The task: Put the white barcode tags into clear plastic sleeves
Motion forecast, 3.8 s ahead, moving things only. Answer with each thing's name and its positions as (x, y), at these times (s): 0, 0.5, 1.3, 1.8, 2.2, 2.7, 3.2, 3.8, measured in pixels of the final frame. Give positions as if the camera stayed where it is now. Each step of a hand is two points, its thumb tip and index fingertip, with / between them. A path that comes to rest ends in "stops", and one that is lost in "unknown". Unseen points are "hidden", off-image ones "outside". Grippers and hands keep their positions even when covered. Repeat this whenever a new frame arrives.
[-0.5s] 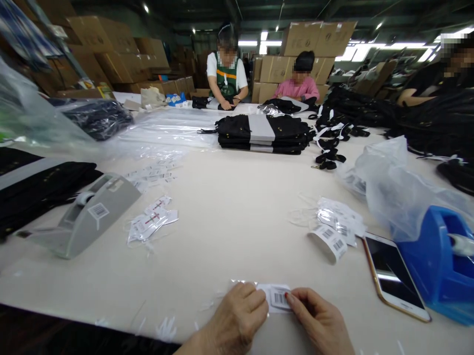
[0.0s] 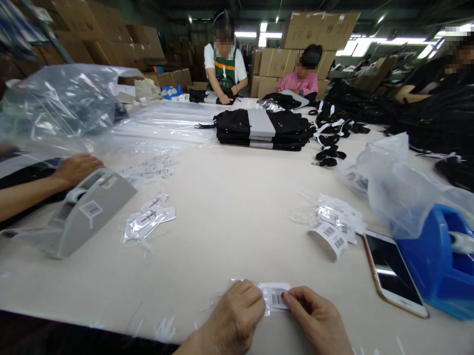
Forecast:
white hang tag with clear plastic sleeve: (267, 295) (267, 295) (269, 293) (270, 294) (265, 289) (254, 289) (244, 291) (231, 297)
white barcode sticker: (278, 299) (278, 297) (279, 297) (278, 298) (277, 297) (259, 299) (246, 301) (241, 302)
left hand: (262, 307)/(264, 318) (262, 308)/(266, 315) (266, 315)/(273, 303) (259, 307)/(265, 314) (256, 306)/(254, 288) (254, 308)/(253, 288) (243, 317)/(247, 288) (215, 333)/(218, 290)
right hand: (283, 293)/(284, 307) (281, 291)/(284, 307) (285, 306)/(284, 292) (287, 328)/(282, 302) (285, 306)/(289, 289) (275, 305)/(270, 298) (265, 309)/(259, 293) (250, 331)/(242, 308)

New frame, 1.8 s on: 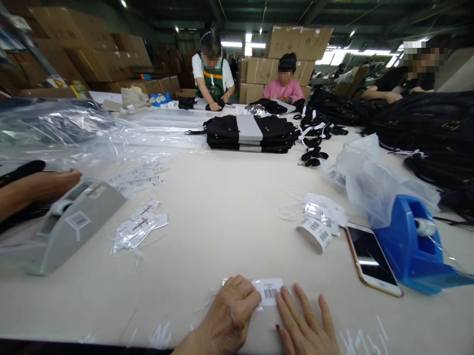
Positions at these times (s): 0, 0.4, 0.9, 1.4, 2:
white hang tag with clear plastic sleeve: (264, 291) (259, 287) (249, 288) (239, 291) (227, 298)
white barcode sticker: (270, 292) (269, 291) (252, 295) (239, 299) (235, 300)
left hand: (252, 302)/(258, 308) (250, 302)/(247, 285) (247, 304)/(246, 285) (237, 313)/(241, 286) (211, 333)/(212, 290)
right hand: (279, 319)/(273, 295) (277, 299)/(280, 283) (268, 299)/(263, 293) (258, 303)/(252, 289) (245, 326)/(236, 305)

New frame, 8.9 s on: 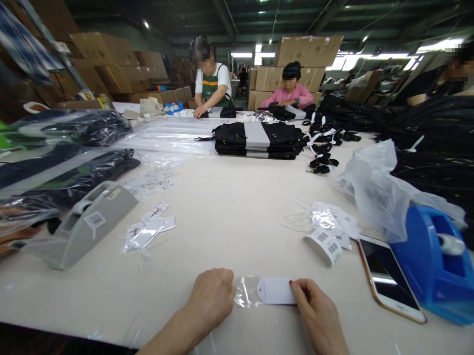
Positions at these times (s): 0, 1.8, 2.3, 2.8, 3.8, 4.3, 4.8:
curled strip of barcode stickers: (324, 246) (302, 320) (293, 316) (320, 316) (310, 270) stops
white barcode sticker: hidden hidden hidden (365, 318) (318, 322) (298, 324) (295, 308)
left hand: (226, 285)/(228, 292) (307, 323)/(296, 329) (294, 329)/(297, 336) (316, 315)/(319, 319) (322, 340)/(317, 336) (298, 329)/(281, 333) (260, 307)/(261, 312)

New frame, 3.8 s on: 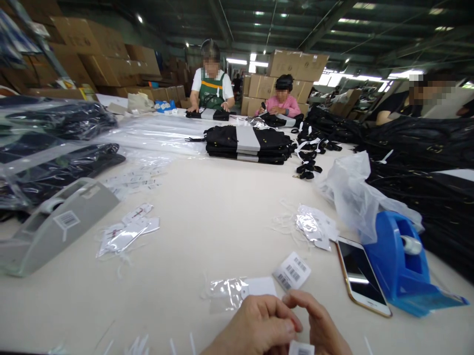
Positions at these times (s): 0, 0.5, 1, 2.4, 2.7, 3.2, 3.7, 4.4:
white hang tag with clear plastic sleeve: (245, 290) (245, 290) (246, 290) (248, 287) (247, 289) (245, 289) (240, 290) (229, 296)
white barcode sticker: (298, 319) (279, 322) (278, 307) (260, 292) (259, 295) (257, 289) (247, 290) (235, 296)
left hand: (301, 335)/(296, 333) (280, 326)/(264, 333) (244, 308)/(245, 313) (247, 306)/(257, 299) (248, 309)/(253, 305) (232, 300)/(239, 275) (235, 305)/(232, 289) (193, 290)/(201, 291)

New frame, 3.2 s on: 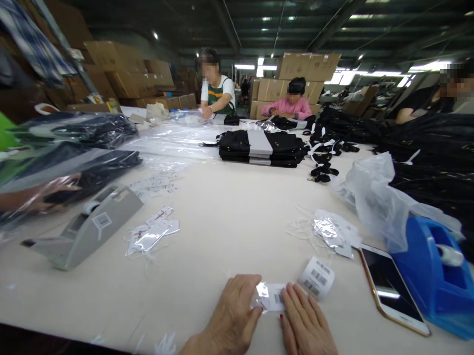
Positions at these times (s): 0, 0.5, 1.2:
white hang tag with clear plastic sleeve: (267, 296) (262, 296) (250, 301)
white barcode sticker: (278, 297) (268, 297) (256, 302)
left hand: (254, 306)/(261, 281) (257, 311)/(253, 294) (215, 293)/(223, 294)
right hand: (288, 319)/(285, 290) (275, 315)/(285, 292) (265, 305)/(258, 294)

